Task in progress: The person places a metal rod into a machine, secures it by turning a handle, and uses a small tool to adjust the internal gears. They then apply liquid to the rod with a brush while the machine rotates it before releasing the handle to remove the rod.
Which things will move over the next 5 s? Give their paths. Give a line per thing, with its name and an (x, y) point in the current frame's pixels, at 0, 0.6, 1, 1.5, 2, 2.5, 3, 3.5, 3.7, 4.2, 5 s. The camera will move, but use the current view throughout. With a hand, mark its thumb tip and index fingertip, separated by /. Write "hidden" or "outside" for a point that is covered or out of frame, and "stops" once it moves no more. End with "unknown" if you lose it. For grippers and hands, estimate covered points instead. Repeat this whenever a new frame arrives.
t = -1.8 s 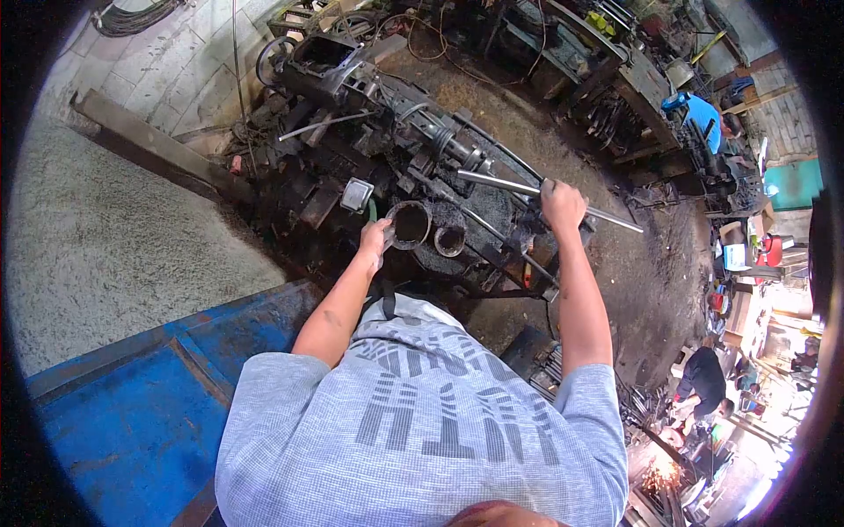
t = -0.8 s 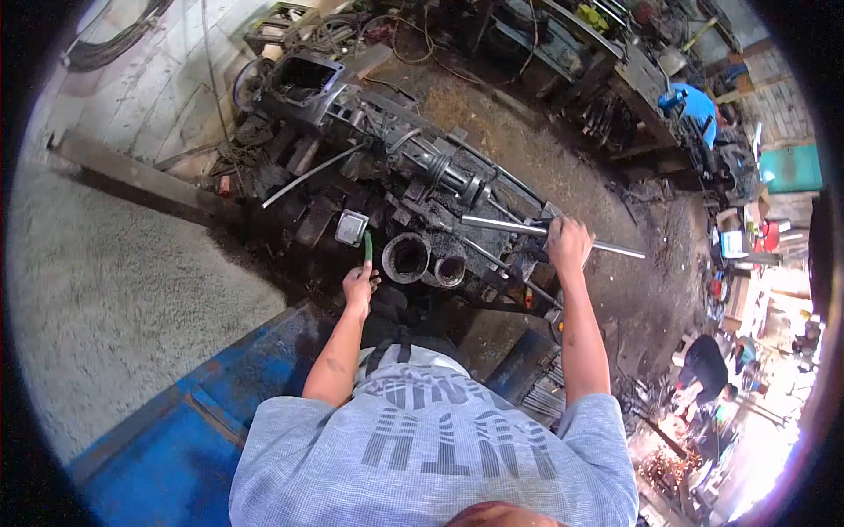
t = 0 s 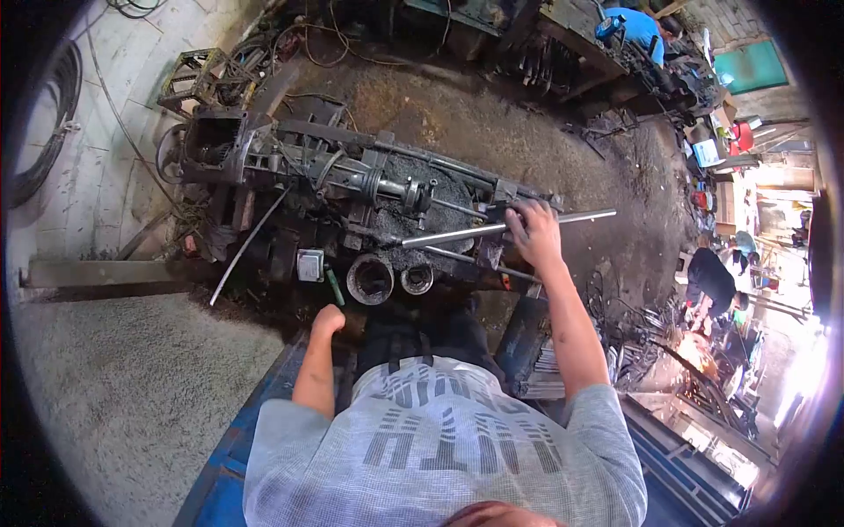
long steel T-handle bar: (517, 225) (559, 238) (557, 237) (552, 243) (540, 237) (570, 246) (579, 242) stops
steel rod workpiece: (473, 213) (473, 213) (473, 213) (512, 229) (522, 237) (521, 239) (557, 261) (614, 299) (640, 278) (555, 289) (502, 288)
sliding metal clamp carriage: (498, 233) (537, 241) stops
left hand: (338, 320)/(337, 320) (494, 263)/(487, 242) (515, 312)/(502, 315) (592, 329)/(570, 339) (592, 169)/(555, 171) (611, 306)/(601, 279) (605, 259)/(597, 239) (533, 343)/(535, 333) (587, 348)/(590, 338) (600, 403)/(600, 385) (565, 388)/(560, 378)
right hand: (512, 213)/(515, 209) (597, 226)/(600, 234) (597, 202)/(601, 201) (570, 257)/(570, 246) (574, 259)/(573, 246) (575, 270)/(571, 255) (591, 286)/(588, 279) (608, 345)/(603, 344) (622, 350)/(619, 344) (572, 396)/(566, 386) (564, 404)/(564, 377)

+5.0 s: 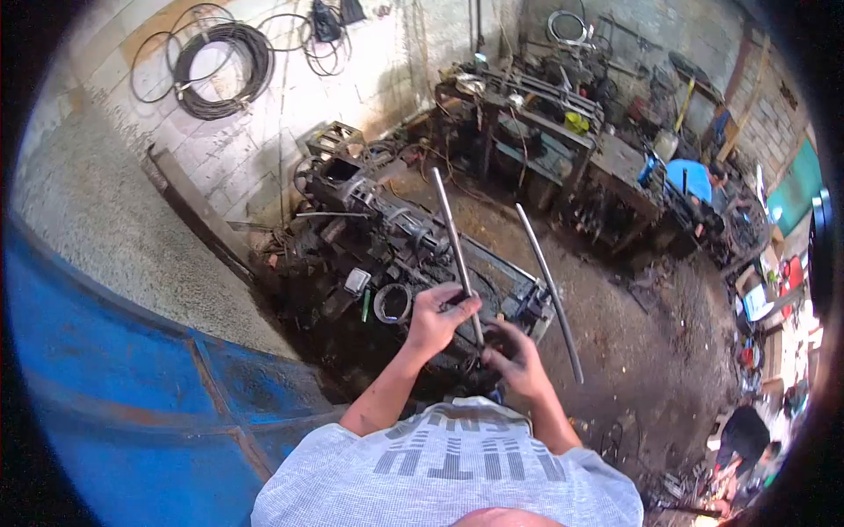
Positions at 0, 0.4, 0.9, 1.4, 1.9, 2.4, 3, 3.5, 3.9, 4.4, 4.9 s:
long steel T-handle bar: (553, 290) (553, 290) (553, 290) (553, 290) (553, 290) (553, 290) (553, 290) (557, 280) (552, 279) (549, 268) (532, 258)
steel rod workpiece: (459, 258) (530, 274) (576, 316) (574, 337) (563, 353) (570, 347) (558, 331) (513, 310) (513, 306) (522, 309) (520, 301)
sliding metal clamp carriage: (525, 311) (525, 311) (525, 311) (525, 311) (525, 311) (525, 311) (525, 311) (549, 292) (537, 296) (530, 300) (530, 300)
left hand: (474, 301)/(472, 296) (495, 323)/(498, 315) (544, 318)/(550, 308) (512, 293)/(507, 287) (521, 303)/(520, 305) (519, 307)/(517, 310) (523, 298)/(521, 296) (478, 280)/(478, 279) (476, 278)/(477, 278) (482, 277)/(482, 278) (483, 267)/(485, 268)
right hand: (484, 356)/(487, 327) (513, 323)/(506, 304) (566, 321)/(562, 309) (584, 345)/(580, 339) (568, 348)/(566, 349) (574, 340)/(572, 341) (554, 322)/(553, 323) (566, 300)/(555, 284) (551, 279)/(539, 270) (561, 334)/(574, 321) (560, 357)/(559, 357)

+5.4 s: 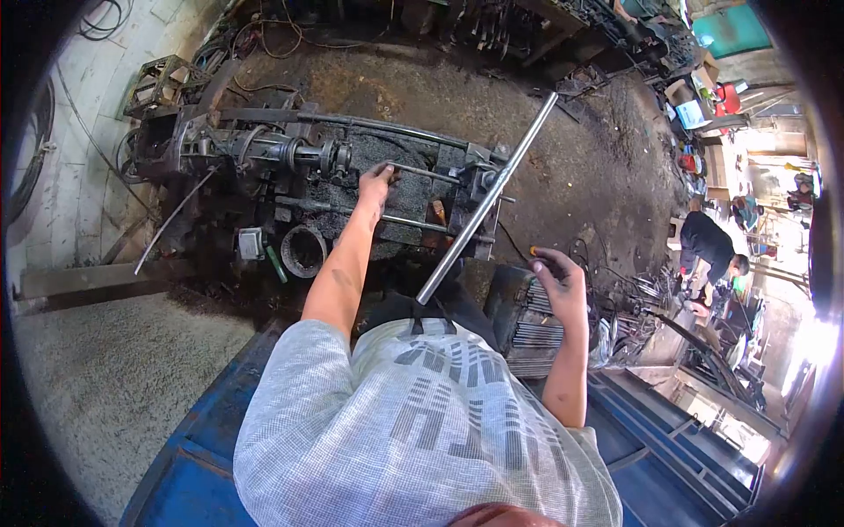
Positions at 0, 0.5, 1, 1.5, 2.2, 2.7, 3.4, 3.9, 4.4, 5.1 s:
long steel T-handle bar: (498, 186) (519, 180) (503, 174) (508, 167) (494, 171) (491, 176) (465, 189) (475, 196) (481, 188) (481, 188)
left hand: (391, 165)/(392, 161) (456, 267)/(441, 234) (424, 239)/(414, 224) (413, 216)/(407, 224) (399, 206)/(399, 218) (401, 200)/(401, 208) (386, 235)/(382, 225) (369, 266)/(363, 253) (299, 321)/(293, 316) (147, 241)/(144, 230)
right hand: (537, 267)/(537, 253) (541, 160)/(539, 149) (512, 128)/(522, 128) (520, 134)/(535, 137) (524, 135)/(534, 143) (531, 140)/(539, 150) (394, 213)/(397, 213) (366, 251)/(375, 248) (319, 307)/(319, 296) (158, 212)/(158, 221)

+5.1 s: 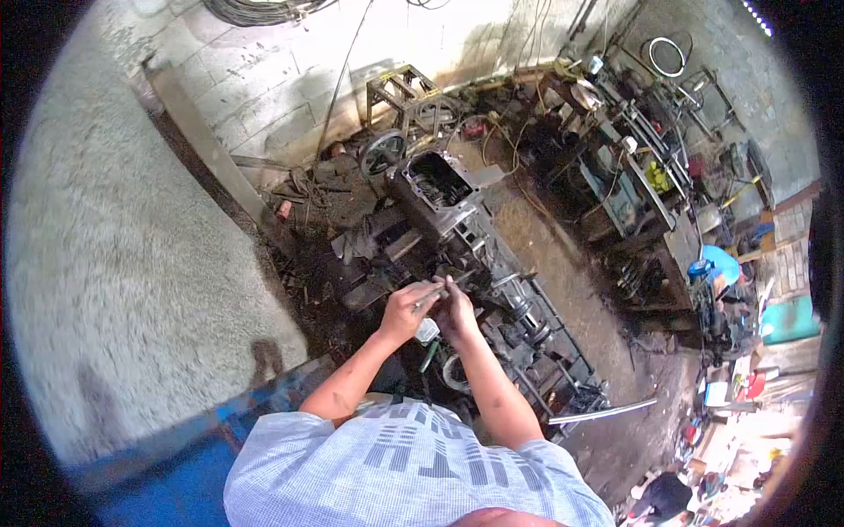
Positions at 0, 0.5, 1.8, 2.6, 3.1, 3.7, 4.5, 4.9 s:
thin metal rod tool: (439, 289) (459, 289) (440, 238) (432, 222) (440, 227) (460, 202) (469, 201) (462, 272)
left hand: (436, 296)/(439, 286) (377, 258)/(379, 251) (408, 135)/(411, 130) (412, 143)/(419, 131) (409, 143)/(418, 130) (412, 136)/(418, 125) (413, 138)/(419, 126) (395, 152)/(398, 145)
right hand: (450, 278)/(433, 278) (462, 274)/(460, 261) (442, 211)/(453, 207) (432, 207)/(442, 205) (437, 215)/(447, 213) (456, 207)/(457, 204) (475, 208)/(478, 207) (456, 280)/(455, 283)

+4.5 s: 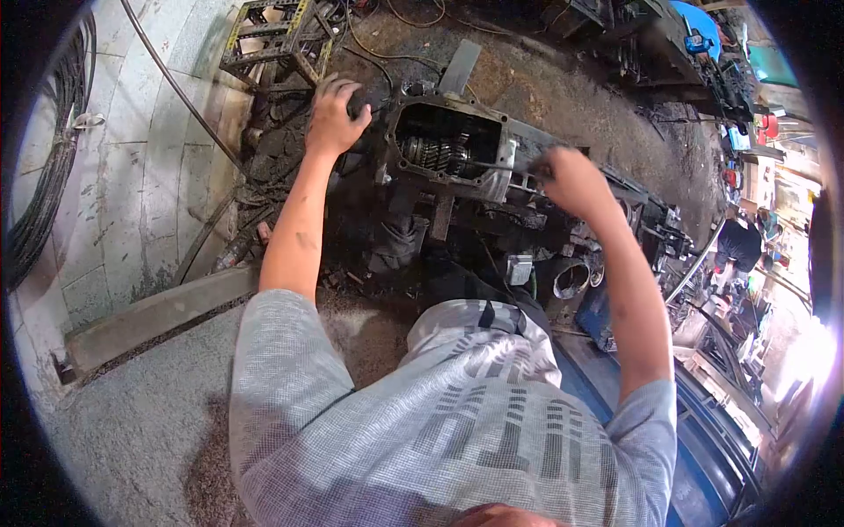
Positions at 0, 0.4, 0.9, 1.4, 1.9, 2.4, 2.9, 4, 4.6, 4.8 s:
long steel T-handle bar: (702, 258) (702, 258) (702, 258) (702, 258) (702, 258) (695, 265) (700, 267) (692, 254) (686, 254) (684, 252)
thin metal rod tool: (534, 174) (560, 249) (571, 288) (587, 293) (558, 290) (554, 282) stops
metal pulley wheel: (340, 125) (342, 133) (342, 148) (342, 148) (342, 148) (342, 148) (342, 148) hidden hidden hidden
left hand: (365, 106)/(357, 84) (361, 146)/(356, 134) (520, 247)/(522, 233) (564, 274)/(581, 255) (559, 283)/(571, 258) (531, 296)/(526, 292) (535, 286)/(531, 289) (625, 188)/(614, 183) (626, 181)/(613, 182) (625, 181)/(610, 180)
right hand: (548, 180)/(544, 170) (560, 263)/(556, 261) (569, 285)/(561, 286) (584, 272)/(574, 275) (620, 285)/(615, 268) (688, 263)/(689, 254) (692, 268)/(692, 261) (699, 255)/(693, 238) (686, 239)/(677, 229) (687, 239)/(678, 229)

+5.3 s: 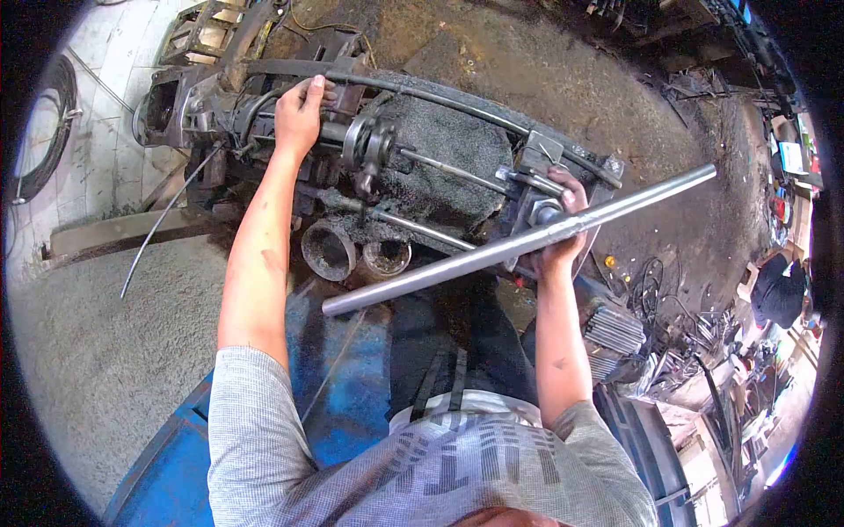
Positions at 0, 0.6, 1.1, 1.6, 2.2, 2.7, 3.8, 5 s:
long steel T-handle bar: (570, 225) (561, 219) (559, 225) (556, 225) (552, 222) (523, 217) stops
small paintbrush: (519, 241) (519, 241) (519, 241) (519, 241) (519, 241) (519, 241) (479, 257) (440, 175)
sliding metal clamp carriage: (538, 211) (528, 205) (526, 208) (523, 205) (521, 205) (506, 208) stops
left hand: (320, 77)/(329, 87) (319, 77)/(328, 87) (321, 77)/(328, 85) (320, 77)/(327, 85) (321, 78)/(327, 85) (296, 114)/(301, 107) (290, 281)/(279, 267) (299, 279)/(280, 268)
right hand: (565, 193)/(552, 176) (552, 188)/(537, 171) (552, 190)/(534, 173) (549, 191)/(533, 172) (547, 190)/(531, 170) (551, 249)/(563, 244) (460, 320)/(465, 303) (418, 232)/(428, 209)

